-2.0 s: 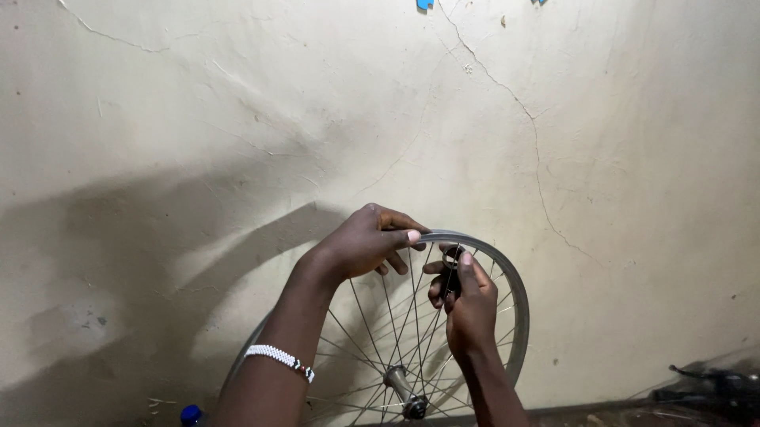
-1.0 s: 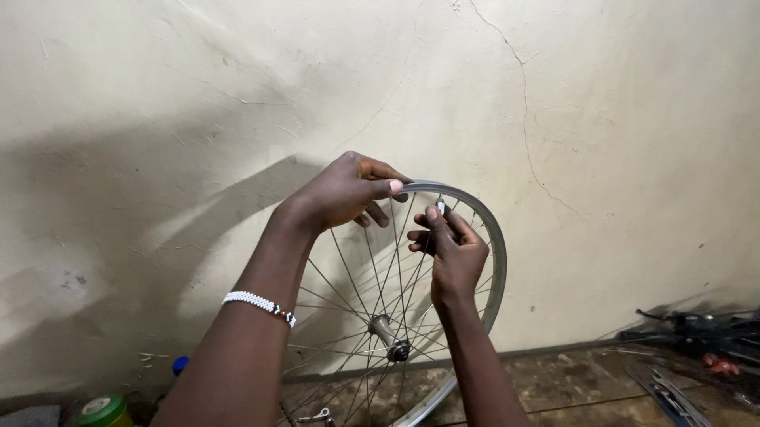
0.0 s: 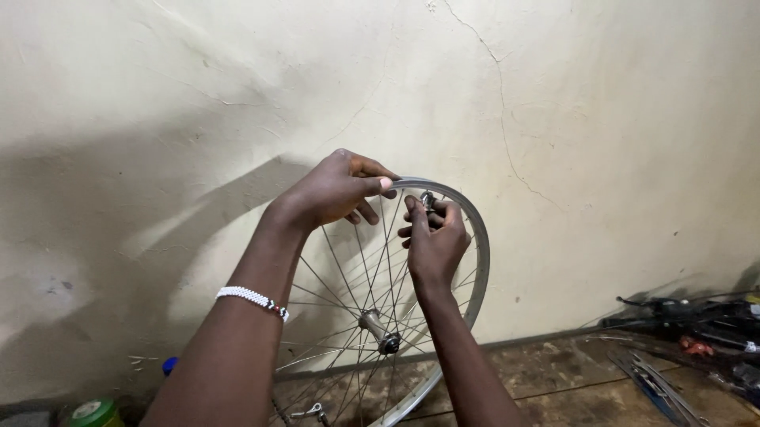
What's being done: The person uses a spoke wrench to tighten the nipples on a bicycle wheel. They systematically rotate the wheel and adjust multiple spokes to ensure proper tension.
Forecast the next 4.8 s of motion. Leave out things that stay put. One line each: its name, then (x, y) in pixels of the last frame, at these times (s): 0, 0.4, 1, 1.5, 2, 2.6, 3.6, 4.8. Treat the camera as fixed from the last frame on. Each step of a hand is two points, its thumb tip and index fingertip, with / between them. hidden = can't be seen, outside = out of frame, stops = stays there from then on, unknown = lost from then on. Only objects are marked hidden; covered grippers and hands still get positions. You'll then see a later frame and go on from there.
silver spoked bicycle wheel: (378, 330) (380, 327) (417, 322) (402, 329) (401, 328) (396, 324) (402, 326) (393, 324)
round metal spoke wrench: (427, 200) (421, 199) (407, 201) (399, 202) (399, 203) (391, 204) (397, 205) (399, 202)
left hand: (380, 187)/(393, 184) (378, 183)/(391, 177) (407, 179)/(405, 178) (406, 182)/(400, 186) (403, 201)/(392, 189) (400, 182)/(396, 190) (401, 185)/(401, 183) (405, 184)/(408, 175)
right hand: (410, 200)/(426, 207) (437, 195)/(420, 200) (419, 195)/(413, 199) (386, 205)/(400, 215) (389, 208)/(409, 203) (378, 207)/(404, 203) (417, 202)/(391, 221) (386, 206)/(413, 202)

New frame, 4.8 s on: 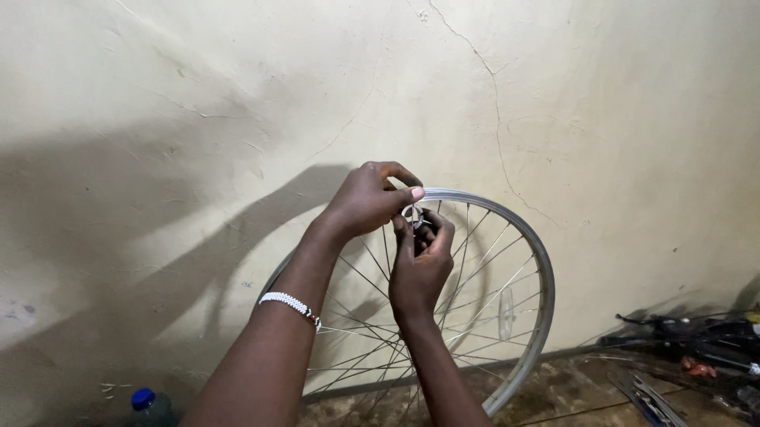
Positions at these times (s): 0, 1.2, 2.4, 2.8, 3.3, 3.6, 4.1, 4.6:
left hand: (417, 199)/(419, 189) (432, 222)/(425, 195) (415, 218)/(409, 205) (399, 219)/(410, 205) (420, 230)/(410, 200) (418, 236)/(408, 201) (418, 205)/(414, 206) (411, 200)/(412, 200)
right hand: (400, 220)/(425, 215) (418, 217)/(407, 231) (408, 228)/(411, 229) (406, 223)/(417, 219) (406, 229)/(415, 229) (424, 222)/(411, 222) (416, 224)/(407, 224) (403, 219)/(416, 222)

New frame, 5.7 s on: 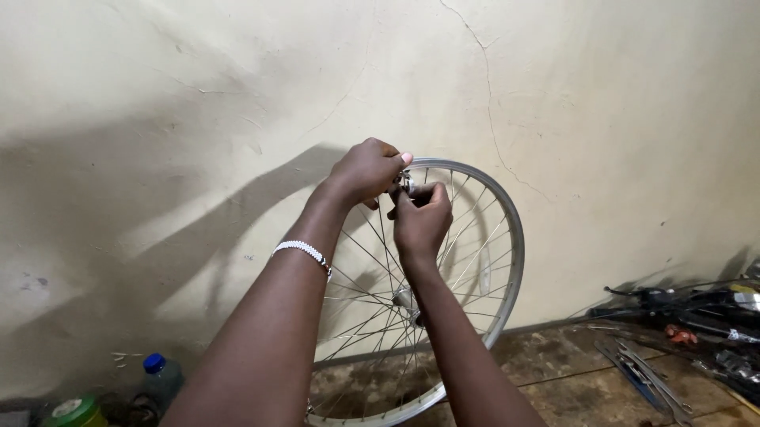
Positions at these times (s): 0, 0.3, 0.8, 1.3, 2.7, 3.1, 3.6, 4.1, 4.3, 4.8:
round metal spoke wrench: (404, 181) (401, 182) (408, 181) (409, 181) (400, 182) (397, 182) (403, 206) (429, 192) (425, 183) (415, 183)
left hand: (404, 161)/(400, 167) (401, 161)/(398, 169) (404, 160)/(402, 166) (407, 161)/(406, 165) (403, 161)/(408, 157) (403, 160)/(418, 159) (403, 163)/(420, 158) (408, 180)/(416, 163) (411, 184)/(418, 162) (407, 189)/(411, 166)
right hand: (398, 188)/(409, 195) (420, 170)/(410, 180) (395, 184)/(412, 190) (399, 179)/(421, 176) (404, 179)/(390, 186) (399, 180)/(384, 192) (417, 198)/(408, 199) (446, 189)/(430, 192) (441, 177)/(426, 180) (406, 191)/(420, 176)

